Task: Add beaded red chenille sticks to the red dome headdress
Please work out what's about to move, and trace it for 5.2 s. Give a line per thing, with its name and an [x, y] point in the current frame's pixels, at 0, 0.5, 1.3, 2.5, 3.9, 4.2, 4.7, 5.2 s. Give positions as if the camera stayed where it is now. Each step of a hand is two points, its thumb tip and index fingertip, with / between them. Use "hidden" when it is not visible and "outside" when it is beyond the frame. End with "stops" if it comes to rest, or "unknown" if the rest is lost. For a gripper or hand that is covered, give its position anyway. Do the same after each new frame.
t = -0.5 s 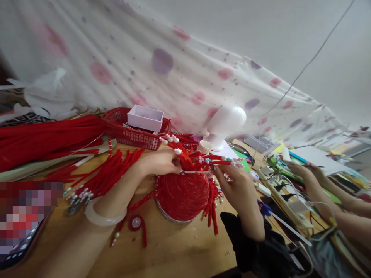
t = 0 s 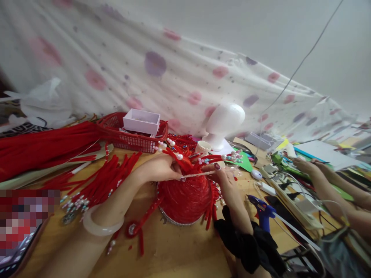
right hand: [214, 164]/[201, 171] [213, 166]/[202, 169] [214, 169]/[202, 171] [216, 174]/[203, 174] [216, 170]/[211, 184] [216, 168]/[216, 186] [212, 161]/[217, 179] [214, 161]/[217, 181]

